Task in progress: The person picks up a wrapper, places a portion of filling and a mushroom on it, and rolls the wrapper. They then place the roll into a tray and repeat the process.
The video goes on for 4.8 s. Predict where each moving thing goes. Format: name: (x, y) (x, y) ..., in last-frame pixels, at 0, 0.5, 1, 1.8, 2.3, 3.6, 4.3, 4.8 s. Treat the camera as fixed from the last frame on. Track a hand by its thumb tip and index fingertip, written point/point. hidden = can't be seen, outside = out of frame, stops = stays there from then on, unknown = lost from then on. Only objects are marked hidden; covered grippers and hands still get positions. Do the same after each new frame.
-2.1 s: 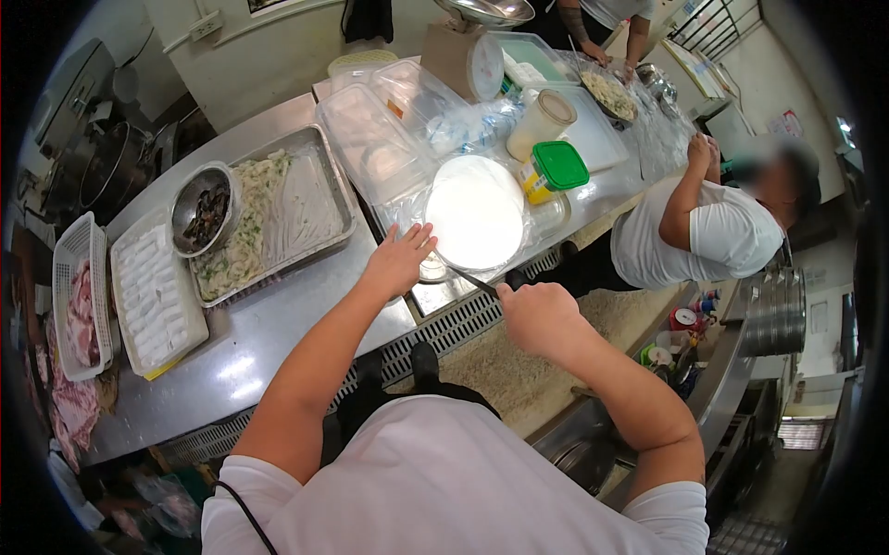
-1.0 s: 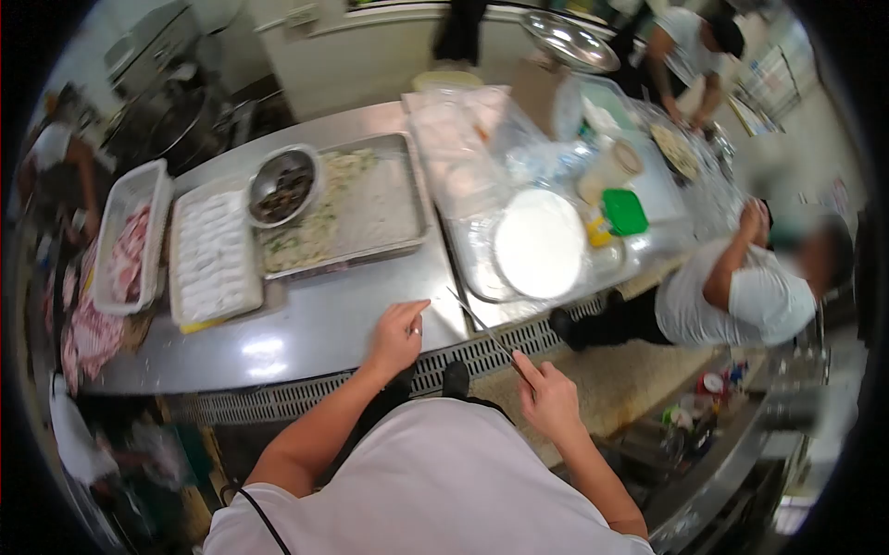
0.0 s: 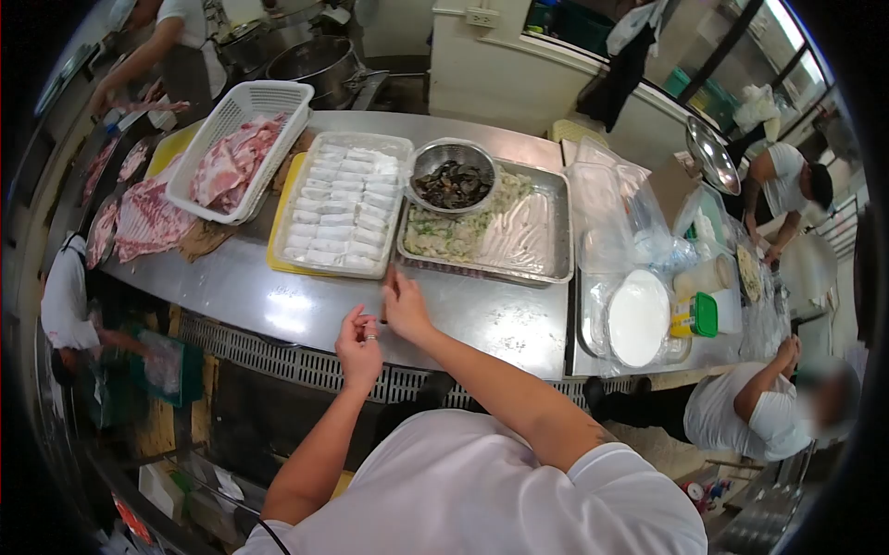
wooden-handled knife: (390, 272) (401, 293) stops
thin round white wrapper: (639, 318) (639, 318) (642, 315) (629, 319) (630, 308) (638, 315) (585, 316) (491, 322)
left hand: (370, 323)/(361, 305) (525, 311)/(521, 304) (602, 298)/(597, 291) (601, 353)/(607, 355) (582, 382)/(584, 385) (530, 374)/(530, 362) (544, 362)/(557, 337) (459, 356)/(472, 328)
right hand: (385, 287)/(392, 279) (555, 340)/(559, 328) (636, 334)/(640, 320) (648, 280)/(645, 276) (653, 266)/(650, 263) (620, 340)/(625, 332) (574, 355)/(576, 349) (514, 352)/(515, 342)

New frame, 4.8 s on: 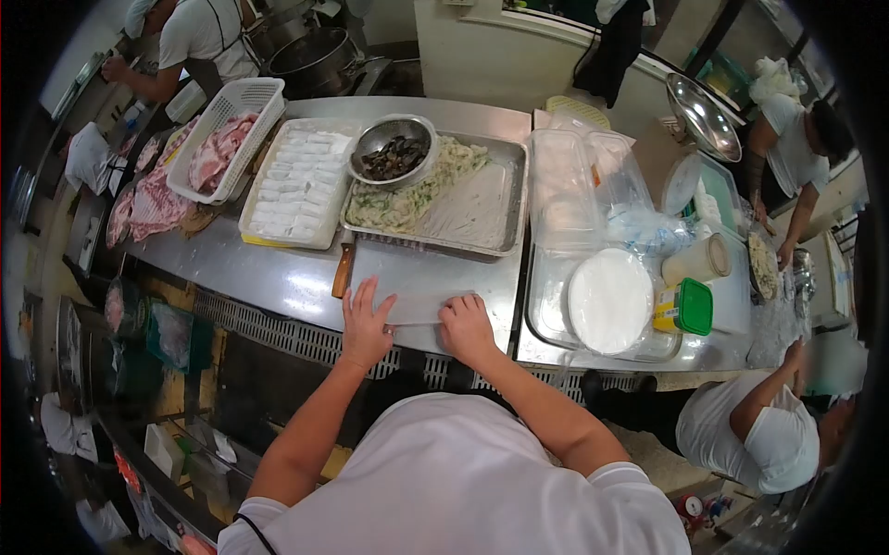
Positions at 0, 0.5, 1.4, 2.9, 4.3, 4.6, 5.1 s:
portion of pale green-flecked filling: hidden hidden hidden hidden (408, 229) (411, 239) (404, 302)
left hand: (385, 326)/(394, 297) (383, 321)/(388, 312) (393, 312)/(397, 303) stops
right hand: (444, 327)/(444, 317) (438, 332)/(438, 323) (465, 330)/(480, 310) (460, 181)/(459, 166) (406, 232)/(411, 232) (413, 238)/(412, 245) (411, 309)/(413, 304)

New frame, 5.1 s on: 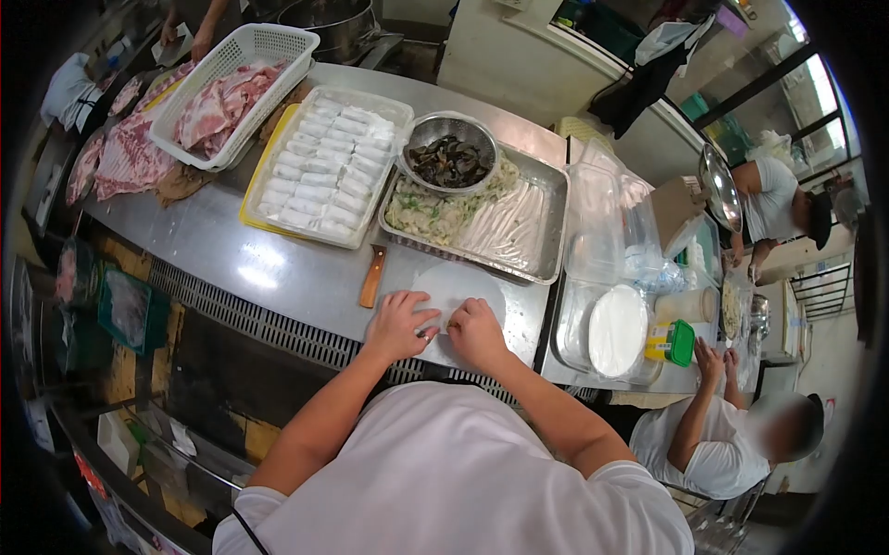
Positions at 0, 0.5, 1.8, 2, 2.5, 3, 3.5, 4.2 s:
right hand: (453, 329)/(455, 324) (456, 329)/(460, 326) (471, 332)/(470, 319) (470, 333)/(471, 321) (522, 182)/(524, 174) (514, 196)/(509, 196) (451, 322)/(451, 317) (504, 197)/(503, 198)

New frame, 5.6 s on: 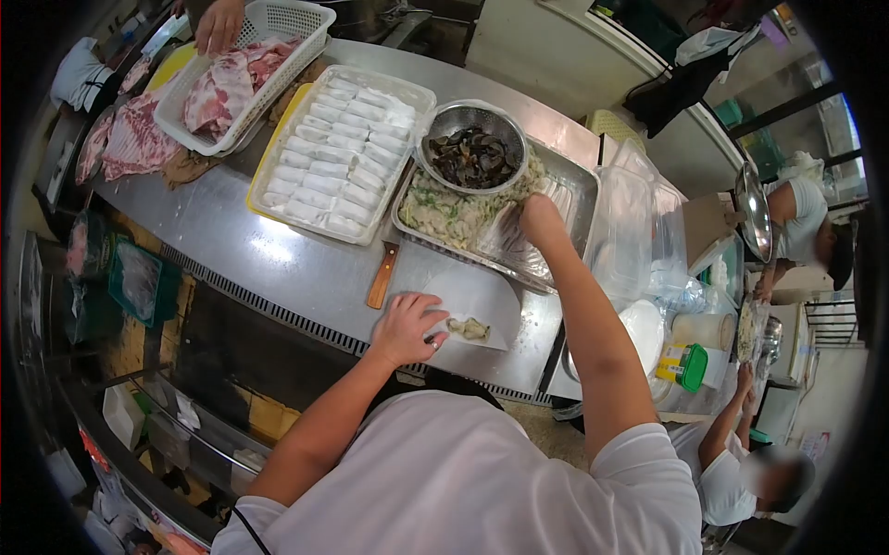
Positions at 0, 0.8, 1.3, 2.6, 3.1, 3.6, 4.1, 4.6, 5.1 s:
right hand: (527, 211)/(524, 209) (515, 231)/(517, 224) (521, 236)/(520, 230) (494, 288)/(489, 278) (476, 317)/(472, 308) (480, 315)/(469, 301) (478, 297)/(477, 301) (531, 246)/(538, 246) (500, 165)/(498, 160)

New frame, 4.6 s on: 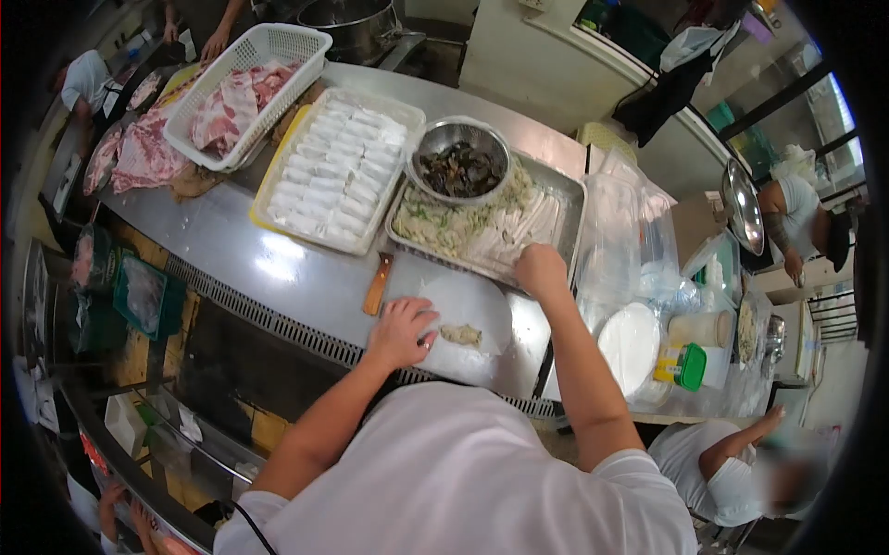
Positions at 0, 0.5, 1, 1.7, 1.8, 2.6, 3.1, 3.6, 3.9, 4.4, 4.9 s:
thin round white wrapper: (465, 315) (465, 315) (465, 315) (465, 315) (465, 315) (462, 322) (465, 318) (473, 323) (469, 323) (464, 339) (461, 342)
dark mushroom slice: hidden hidden (470, 199) (457, 332) (461, 332) (458, 344) (460, 337) hidden hidden hidden hidden
left hand: (430, 337)/(434, 319) (429, 333)/(434, 315) (430, 333)/(434, 315) (431, 334)/(436, 316) (430, 330)/(431, 308) (424, 335)/(417, 335) (439, 346)/(429, 344) (453, 360)/(461, 348) (450, 355)/(458, 329) (435, 385)/(459, 350) (450, 367)/(455, 357)
right hand: (519, 252)/(526, 252) (486, 176)/(484, 171) (475, 209)/(472, 200) (467, 336)/(467, 331) (482, 330)/(483, 323) (479, 360)/(490, 358) (482, 350)/(486, 352) (473, 352)/(477, 342) (467, 355)/(466, 344) (475, 383)/(479, 352) (464, 374)/(466, 361)

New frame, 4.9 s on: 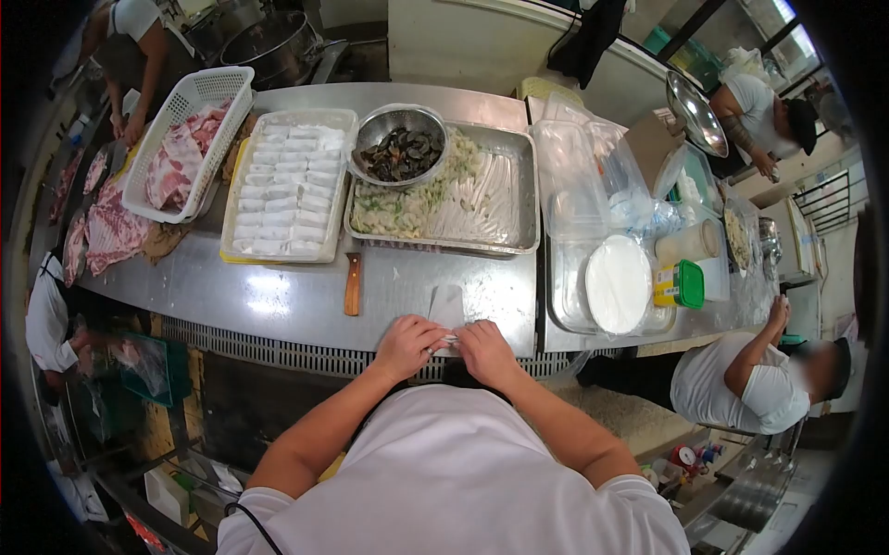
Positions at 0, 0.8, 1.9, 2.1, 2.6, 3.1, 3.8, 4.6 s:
thin round white wrapper: (446, 318) (447, 313) (450, 305) (449, 304) (450, 306) (448, 311) (442, 285) (311, 131)
left hand: (442, 345)/(445, 333) (438, 333)/(440, 322) (443, 323)/(447, 304) (442, 323)/(447, 304) (443, 323)/(447, 305) (443, 321)/(446, 304) (440, 286)/(438, 267) (414, 312)/(406, 293)
right hand: (458, 348)/(456, 334) (456, 334)/(456, 324) (452, 267)/(453, 242) (430, 260)/(420, 239) (474, 303)/(442, 284) (463, 328)/(453, 307) (451, 303)/(450, 273) (315, 138)/(315, 126)

